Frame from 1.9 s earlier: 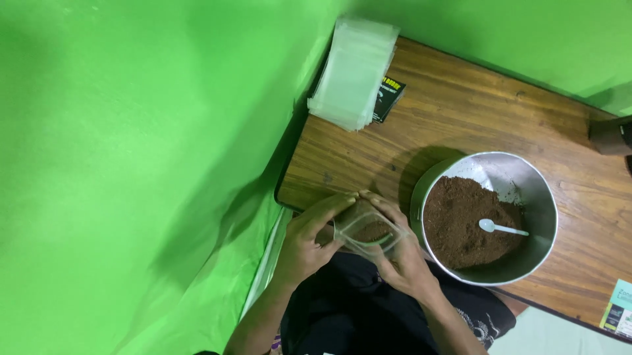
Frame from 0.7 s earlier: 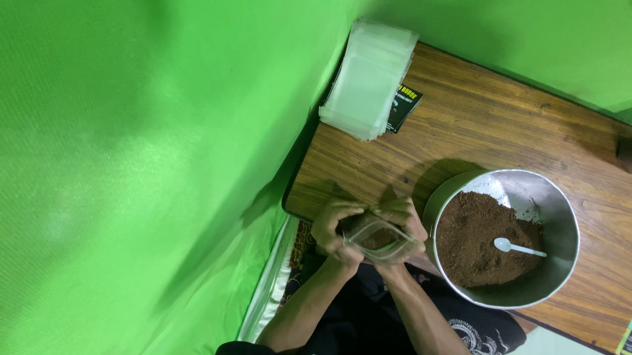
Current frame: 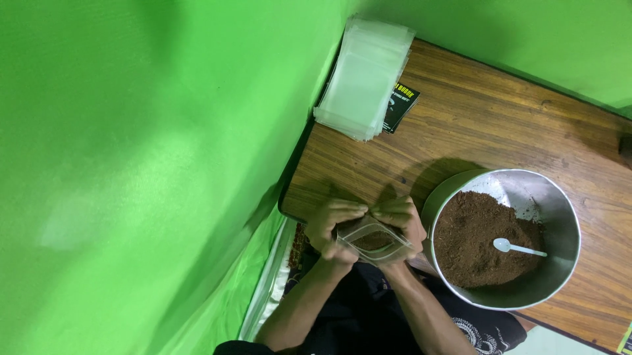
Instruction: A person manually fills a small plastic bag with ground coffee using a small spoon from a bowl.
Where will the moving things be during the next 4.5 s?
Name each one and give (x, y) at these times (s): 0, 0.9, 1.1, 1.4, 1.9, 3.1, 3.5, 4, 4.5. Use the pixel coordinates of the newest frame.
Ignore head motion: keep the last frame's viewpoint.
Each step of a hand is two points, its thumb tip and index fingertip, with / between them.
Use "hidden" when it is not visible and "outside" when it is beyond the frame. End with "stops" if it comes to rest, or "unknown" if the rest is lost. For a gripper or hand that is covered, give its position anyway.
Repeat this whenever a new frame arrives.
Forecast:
clear labeled pouch of ground coffee: (371, 235) (373, 226) stops
left hand: (324, 275)/(361, 207) (337, 249)/(364, 205) (332, 228)/(363, 199) (324, 247)/(365, 199) (336, 239)/(366, 206) (333, 211)/(359, 207) (331, 209)/(361, 206) (327, 213)/(362, 200) (326, 219)/(366, 199)
right hand: (416, 229)/(407, 204) (416, 254)/(375, 203) (420, 254)/(380, 206) (423, 249)/(383, 207) (425, 237)/(384, 206) (425, 232)/(384, 204) (426, 238)/(382, 206) (418, 230)/(380, 204) (408, 221)/(379, 203)

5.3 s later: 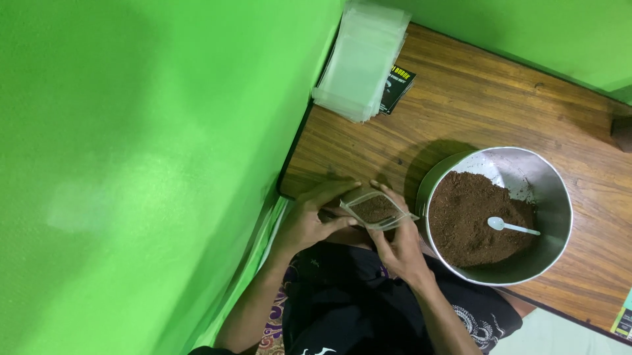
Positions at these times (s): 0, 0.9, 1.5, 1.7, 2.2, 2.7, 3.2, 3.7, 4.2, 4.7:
clear labeled pouch of ground coffee: (373, 208) (412, 281) (605, 346) (628, 336) (629, 336) (621, 329) (620, 336) (628, 341) (617, 332) (618, 333)
left hand: (359, 221)/(355, 180) (394, 284)/(405, 232) (606, 350)/outside (620, 343)/outside (614, 324)/outside (596, 333)/outside (599, 335)/outside (591, 328)/outside (592, 327)/(619, 301) (597, 326)/(629, 304)
right hand: (371, 224)/(380, 191) (417, 278)/(412, 248) (562, 340)/(600, 308) (576, 336)/outside (600, 333)/outside (595, 349)/outside (607, 354)/outside (613, 352)/outside (599, 354)/outside outside

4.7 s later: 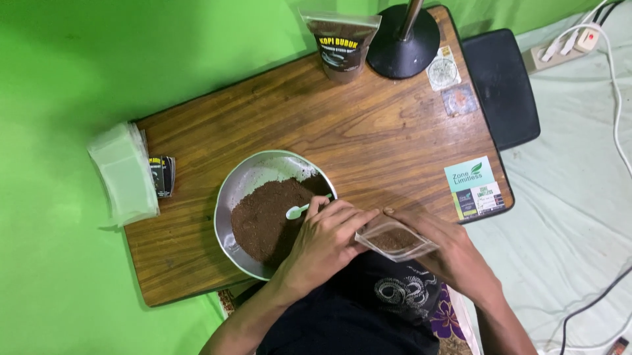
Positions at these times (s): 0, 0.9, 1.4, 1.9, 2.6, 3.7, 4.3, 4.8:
left hand: (374, 242)/(377, 211) (377, 242)/(380, 210) (375, 244)/(378, 210) (376, 239)/(380, 205) (376, 240)/(382, 205) (376, 242)/(382, 204) (373, 241)/(376, 202) (361, 238)/(376, 205)
right hand: (405, 256)/(395, 212) (405, 255)/(401, 211) (405, 258)/(396, 209) (402, 257)/(395, 206) (406, 256)/(398, 209) (404, 255)/(395, 207) (402, 244)/(396, 208) (422, 230)/(403, 218)

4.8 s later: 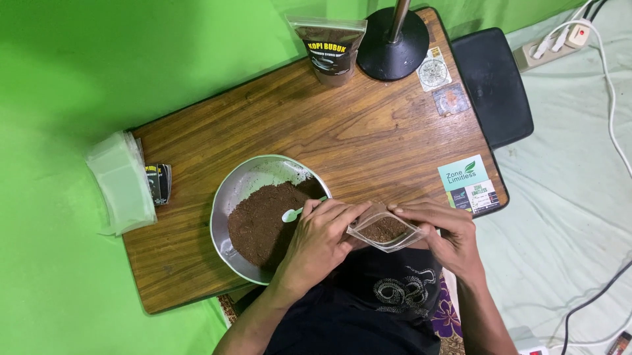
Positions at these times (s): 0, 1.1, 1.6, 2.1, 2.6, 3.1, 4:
clear labeled pouch of ground coffee: (381, 227) (388, 229) (374, 229) (300, 235) (262, 237) (258, 236) (245, 245)
left hand: (356, 237)/(370, 205) (366, 235)/(373, 206) (351, 258)/(349, 222) (286, 280)/(274, 249) (260, 289)/(246, 268) (257, 286)/(242, 263) (241, 287)/(226, 272)
right hand: (415, 228)/(397, 217) (399, 239)/(383, 205) (384, 256)/(389, 240) (318, 267)/(320, 251) (288, 272)/(280, 245) (279, 278)/(272, 247) (284, 268)/(275, 242)

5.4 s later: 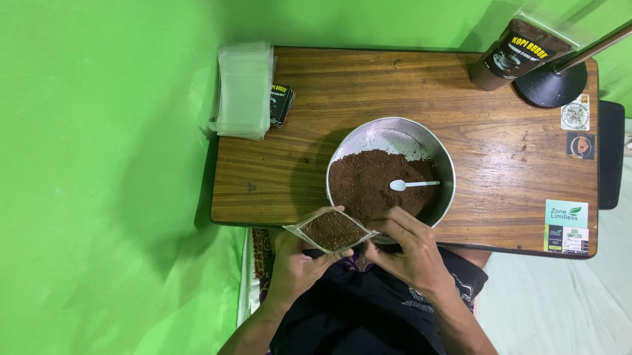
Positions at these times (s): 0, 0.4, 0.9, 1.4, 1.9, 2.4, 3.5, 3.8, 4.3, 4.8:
clear labeled pouch of ground coffee: (334, 231) (333, 228) (320, 238) (317, 247) (315, 255) (319, 244) (320, 254) (317, 245) (348, 211) (373, 213)
left hand: (353, 255)/(334, 213) (355, 257)/(335, 222) (346, 265)/(329, 212) (344, 268)/(324, 215) (335, 273)/(329, 223) (345, 269)/(326, 215) (353, 276)/(337, 226) (336, 271)/(336, 223) (359, 262)/(346, 225) (360, 242)/(351, 219)
right hand: (365, 241)/(367, 230) (367, 242)/(370, 234) (360, 254)/(360, 225) (358, 258)/(361, 221) (360, 259)/(363, 231) (350, 262)/(355, 222) (356, 260)/(354, 225) (353, 269)/(356, 218) (377, 242)/(370, 219) (351, 249)/(362, 225)

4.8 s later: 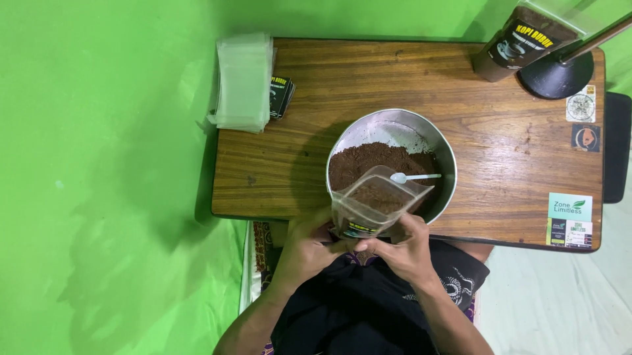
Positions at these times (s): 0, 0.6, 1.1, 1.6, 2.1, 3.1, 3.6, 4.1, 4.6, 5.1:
clear labeled pouch of ground coffee: (373, 208) (371, 234) (390, 248) (368, 245) (381, 251) (503, 242) (536, 206) (539, 202) (540, 198) (546, 202)
left hand: (360, 238)/(351, 214) (357, 264)/(350, 223) (354, 277)/(332, 205) (353, 250)/(353, 220) (365, 257)/(368, 224) (493, 256)/(504, 210) (532, 233)/(545, 173) (539, 231)/(532, 208) (532, 230)/(520, 210) (518, 222)/(529, 194)
right hand: (351, 245)/(362, 220) (359, 265)/(363, 212) (374, 265)/(375, 226) (376, 259)/(385, 202) (390, 256)/(389, 228) (483, 254)/(498, 222) (517, 234)/(530, 212) (514, 237)/(526, 222) (511, 235)/(526, 205) (506, 229)/(520, 219)

